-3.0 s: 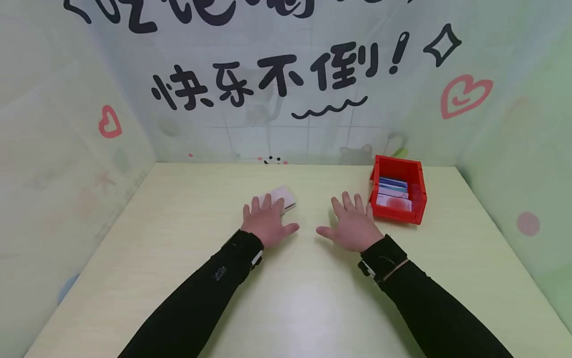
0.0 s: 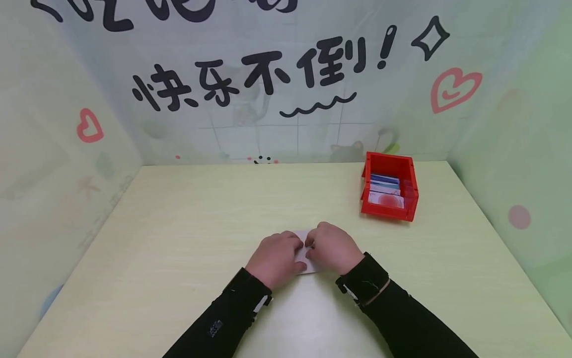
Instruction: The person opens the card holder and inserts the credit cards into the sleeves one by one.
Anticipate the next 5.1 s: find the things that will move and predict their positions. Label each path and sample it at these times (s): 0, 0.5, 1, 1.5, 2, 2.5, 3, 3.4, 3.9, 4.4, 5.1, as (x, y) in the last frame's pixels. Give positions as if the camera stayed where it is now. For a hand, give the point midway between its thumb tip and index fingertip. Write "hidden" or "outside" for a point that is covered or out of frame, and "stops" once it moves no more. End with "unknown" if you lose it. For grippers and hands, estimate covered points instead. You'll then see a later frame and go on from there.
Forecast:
pale pink card holder: (304, 252) (302, 251) (304, 252) (308, 250) (307, 248) (305, 246) (298, 243) stops
left hand: (299, 255) (298, 257) (299, 259) (299, 256) (299, 256) (292, 235) (277, 228) (269, 233) (274, 241) (274, 243) (278, 233)
right hand: (302, 248) (303, 248) (308, 249) (316, 247) (318, 243) (313, 241) (310, 247) (311, 247) (313, 247) (312, 247) (323, 226)

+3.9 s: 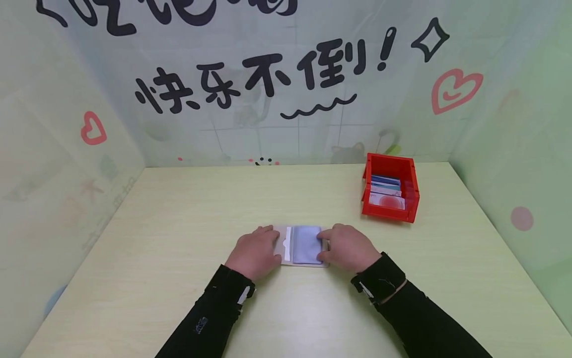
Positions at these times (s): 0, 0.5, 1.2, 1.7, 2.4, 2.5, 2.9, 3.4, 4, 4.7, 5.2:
white and red credit card: (387, 201) (387, 201) (387, 201) (387, 201) (375, 200) (375, 199) (374, 197) (375, 195) (379, 192) (362, 195) (333, 213)
left hand: (275, 242) (275, 244) (278, 234) (279, 231) (279, 229) (280, 228) (279, 228) (279, 228) (279, 228) (280, 225) (281, 221)
right hand: (313, 248) (313, 248) (323, 227) (369, 198) (371, 198) (372, 198) (374, 202) (373, 199) (376, 191) (357, 190) (335, 203)

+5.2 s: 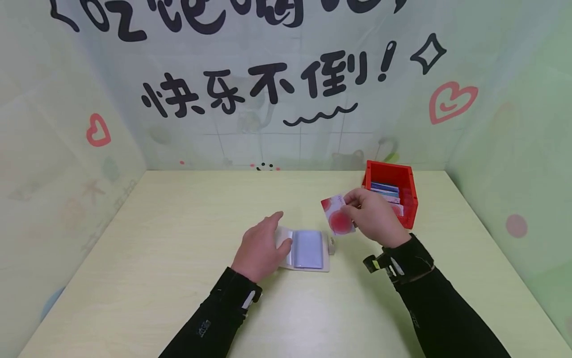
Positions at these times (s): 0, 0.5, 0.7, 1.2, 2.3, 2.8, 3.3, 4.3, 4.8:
pale pink card holder: (297, 250) (303, 257) (303, 257) (303, 257) (301, 250) (301, 249) (303, 250) (307, 249) (309, 250)
white and red credit card: (338, 215) (315, 229) (311, 231) (304, 228) (288, 237) (289, 239) (290, 242) (295, 243) (298, 244)
left hand: (283, 224) (292, 225) (297, 227) (293, 224) (278, 228) (279, 230) (280, 232) (286, 237) (289, 239)
right hand: (336, 208) (316, 217) (312, 220) (311, 220) (310, 247) stops

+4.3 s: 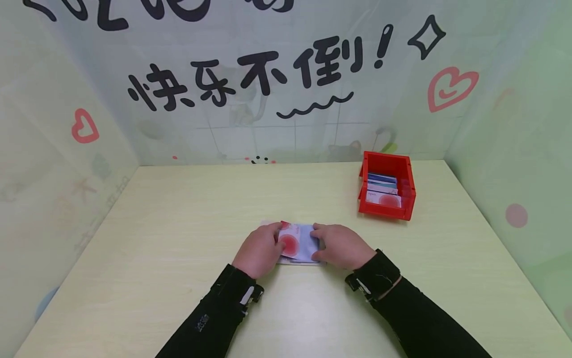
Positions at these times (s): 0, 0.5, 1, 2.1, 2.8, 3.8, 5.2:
pale pink card holder: (302, 246) (304, 246) (304, 254) (293, 240) (293, 239) (293, 236) (295, 244)
white and red credit card: (289, 241) (292, 241) (297, 242) (307, 242) (307, 242) (303, 236) (279, 237)
left hand: (282, 232) (284, 234) (288, 238) (302, 246) (303, 246) (300, 239) (273, 233)

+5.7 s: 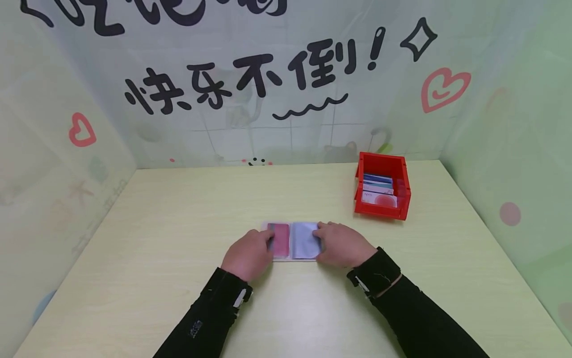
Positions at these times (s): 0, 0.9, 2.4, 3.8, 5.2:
white and red credit card: (380, 200) (380, 200) (367, 198) (370, 193) (309, 211)
right hand: (309, 244) (321, 228) (366, 197) (365, 195) (308, 203)

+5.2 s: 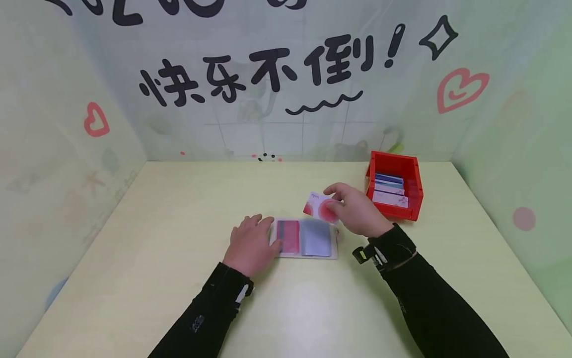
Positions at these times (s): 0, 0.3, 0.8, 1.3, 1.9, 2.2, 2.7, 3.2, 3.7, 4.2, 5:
pale pink card holder: (303, 239) (303, 239) (302, 243) (301, 241) (300, 235) (300, 233) (300, 233) (299, 232) (295, 230) (286, 234) (285, 237)
white and red credit card: (322, 208) (317, 216) (316, 230) (313, 235) (310, 242) (308, 243) (309, 245) (306, 242) (302, 241) (298, 242) (295, 237)
left hand: (273, 229) (274, 231) (275, 234) (277, 239) stops
right hand: (320, 200) (316, 209) (312, 219) (310, 225) (306, 228) (306, 225) (306, 233) (304, 230) (298, 233) (293, 232) (296, 250)

